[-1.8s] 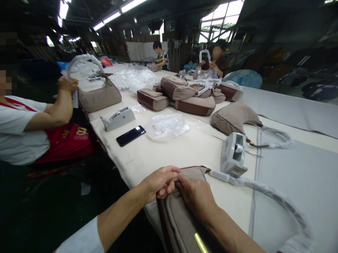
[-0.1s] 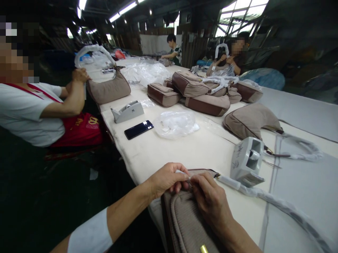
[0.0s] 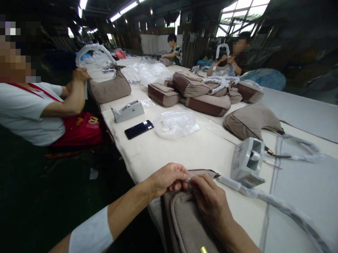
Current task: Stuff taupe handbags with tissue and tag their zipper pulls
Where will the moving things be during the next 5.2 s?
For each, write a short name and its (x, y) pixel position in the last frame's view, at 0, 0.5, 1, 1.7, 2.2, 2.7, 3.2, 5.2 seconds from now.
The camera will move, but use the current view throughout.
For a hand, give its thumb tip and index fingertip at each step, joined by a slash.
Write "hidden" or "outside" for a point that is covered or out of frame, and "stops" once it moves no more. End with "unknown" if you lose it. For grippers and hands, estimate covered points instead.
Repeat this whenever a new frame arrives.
taupe handbag with wrapped strap: (189, 221) (188, 222) (191, 224) (197, 222) (199, 221) (201, 221) (200, 225) (208, 59)
small white tissue piece: (185, 178) (186, 181) (182, 178) (184, 179) (188, 183) (184, 185) (185, 185) hidden
left hand: (188, 178)/(188, 178) (185, 178)/(186, 180) (188, 186)/(185, 180) (191, 183)/(188, 183) (184, 187)/(188, 190) (183, 188)/(183, 184) (179, 189)/(184, 191) (205, 58)/(202, 68)
right hand: (196, 185)/(189, 184) (200, 203)/(187, 187) (194, 184)/(189, 181) (191, 176)/(196, 181) (189, 183)/(187, 177) (198, 170)/(197, 172) (190, 182)/(186, 186) unknown

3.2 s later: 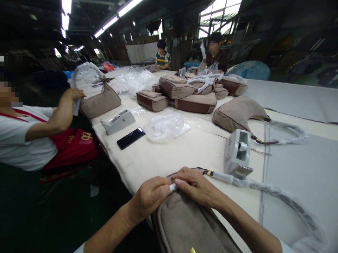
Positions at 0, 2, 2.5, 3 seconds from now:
taupe handbag with wrapped strap: (188, 223) (181, 65) (186, 82) (186, 82)
small white tissue piece: hidden hidden (149, 199) (161, 168)
left hand: (167, 191)/(172, 193) (177, 63)/(179, 72) (148, 192)/(145, 190) (164, 167)/(163, 168)

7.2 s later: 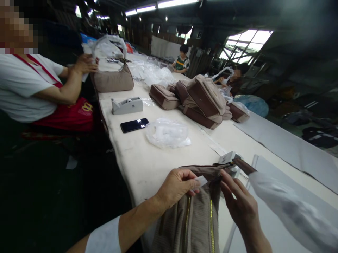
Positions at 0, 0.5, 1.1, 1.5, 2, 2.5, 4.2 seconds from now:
taupe handbag with wrapped strap: (197, 213) (194, 216) (204, 223) (205, 215) (196, 228) (195, 242) (203, 242)
small white tissue piece: (200, 181) (190, 178) (199, 182) (204, 178) (191, 184) (202, 189) (218, 206)
left hand: (204, 182)/(199, 185) (193, 179)/(190, 179) (205, 184)/(200, 181) (212, 178)/(205, 178) (199, 181)/(193, 180) (213, 192)/(204, 192) unknown

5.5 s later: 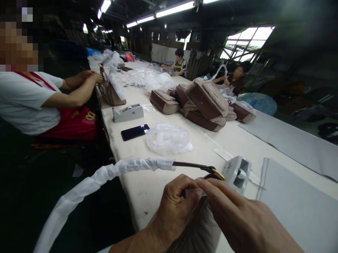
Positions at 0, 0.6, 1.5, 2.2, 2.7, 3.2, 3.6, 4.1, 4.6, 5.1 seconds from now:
taupe handbag with wrapped strap: (200, 232) (205, 233) (217, 228) (233, 243) (236, 238) (227, 240) (213, 238) (198, 252) (195, 250) outside
small white tissue piece: hidden (189, 190) (189, 198) (199, 197) (204, 197) (203, 198) (199, 193) (207, 203) (206, 203) (204, 204)
left hand: (200, 192)/(200, 196) (196, 191)/(197, 193) (191, 193)/(192, 194) (210, 200)/(200, 204) (213, 203)/(202, 207) (212, 203)/(202, 207) (199, 202)/(198, 208) (203, 206)/(205, 213) (199, 207)/(204, 218) (200, 209)/(201, 218)
right hand: (218, 200)/(198, 185) (209, 191)/(200, 197) (216, 209)/(201, 194) (222, 213)/(213, 203) (246, 190)/(247, 194) (242, 203)/(248, 213) (247, 218)/(245, 221) (206, 204)/(217, 220) (206, 203)/(218, 220) (211, 218)/(217, 214)

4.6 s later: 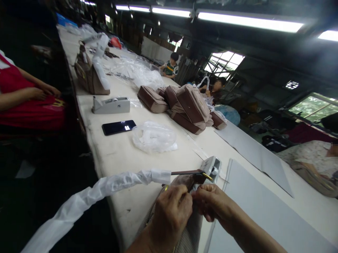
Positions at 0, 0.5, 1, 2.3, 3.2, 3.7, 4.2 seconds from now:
taupe handbag with wrapped strap: (185, 228) (190, 236) (195, 248) (171, 224) (182, 195) (182, 195) (183, 200)
small white tissue piece: (189, 194) (188, 195) (189, 199) (183, 191) (183, 191) (183, 191) hidden
left hand: (186, 196)/(189, 205) (186, 198)/(187, 205) (193, 204)/(190, 210) (143, 218)/(142, 200) (143, 136)/(142, 133) (148, 133)/(146, 132) (145, 133)/(143, 133)
right hand: (191, 193)/(200, 205) (196, 203)/(200, 201) (193, 203)/(196, 206) (200, 227)/(202, 210) unknown

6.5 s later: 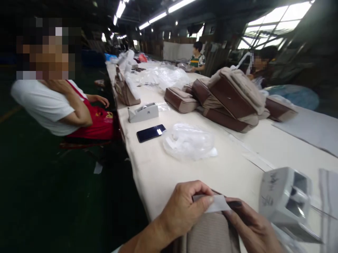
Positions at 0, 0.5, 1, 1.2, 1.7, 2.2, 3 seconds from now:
taupe handbag with wrapped strap: (209, 233) (234, 235) (245, 240) (242, 237) (233, 236) (237, 240) (244, 244)
small white tissue piece: (215, 204) (209, 194) (208, 194) (208, 194) (203, 194) (203, 191) (214, 197)
left hand: (213, 199)/(217, 202) (211, 191)/(206, 192) (211, 190)/(205, 192) (210, 191)/(204, 192) (202, 191)/(202, 193) (202, 189)/(202, 190) (223, 201)/(226, 205)
right hand: (227, 213)/(221, 202) (229, 209)/(223, 211) (234, 199)/(228, 209) (229, 203)/(225, 210) (224, 209)/(214, 195) (228, 207)/(217, 199) (229, 206)/(220, 193)

